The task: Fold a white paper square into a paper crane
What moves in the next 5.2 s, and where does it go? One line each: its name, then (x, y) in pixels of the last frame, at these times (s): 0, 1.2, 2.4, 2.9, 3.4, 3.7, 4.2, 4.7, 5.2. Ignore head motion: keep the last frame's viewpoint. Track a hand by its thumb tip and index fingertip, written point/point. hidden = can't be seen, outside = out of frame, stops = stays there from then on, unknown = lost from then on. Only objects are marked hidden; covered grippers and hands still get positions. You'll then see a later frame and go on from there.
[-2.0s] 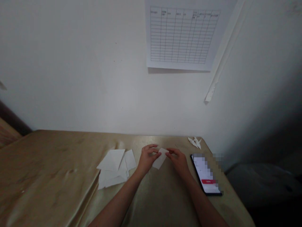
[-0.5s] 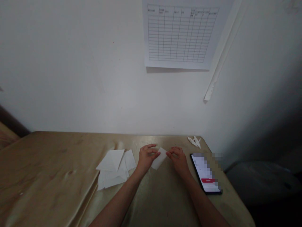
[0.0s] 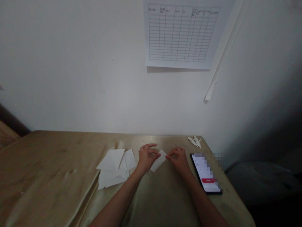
left hand: (159, 154)/(159, 155) (160, 158)/(161, 157) (161, 165)/(160, 157) (157, 168)/(159, 157) (151, 170)/(157, 156) (148, 171)/(154, 156) (148, 164)/(154, 157) (161, 163)/(156, 156) (154, 163)/(156, 155)
right hand: (167, 156)/(168, 157) (168, 162)/(167, 156) stops

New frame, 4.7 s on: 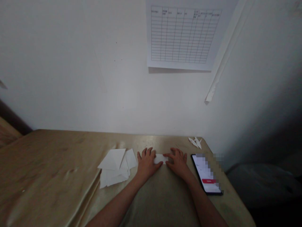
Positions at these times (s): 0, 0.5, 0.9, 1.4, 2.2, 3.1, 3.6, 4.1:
left hand: (161, 163)/(157, 156) (155, 163)/(156, 155) (148, 162)/(152, 156) (157, 163)/(160, 156) (155, 167)/(156, 156) unknown
right hand: (168, 162)/(165, 155) (168, 162)/(165, 156) (168, 162)/(165, 156) (168, 162)/(164, 155) (162, 163)/(164, 154) (164, 162)/(164, 155) (166, 162)/(164, 155) (170, 162)/(165, 155)

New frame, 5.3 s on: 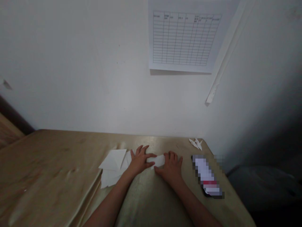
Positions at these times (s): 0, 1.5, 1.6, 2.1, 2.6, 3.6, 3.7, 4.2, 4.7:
left hand: (153, 165)/(155, 156) (154, 164)/(157, 157) (154, 165)/(157, 158) (155, 170)/(157, 158) (152, 170)/(155, 157) (153, 165)/(155, 156) (154, 166)/(155, 156) (155, 166)/(154, 156) (157, 170)/(157, 157)
right hand: (156, 167)/(165, 155) (171, 164)/(163, 156) (171, 164)/(162, 157) (168, 162)/(163, 157) (173, 162)/(164, 157) (169, 163)/(163, 160) (168, 162)/(164, 162) (165, 162)/(163, 165) (165, 161)/(165, 161)

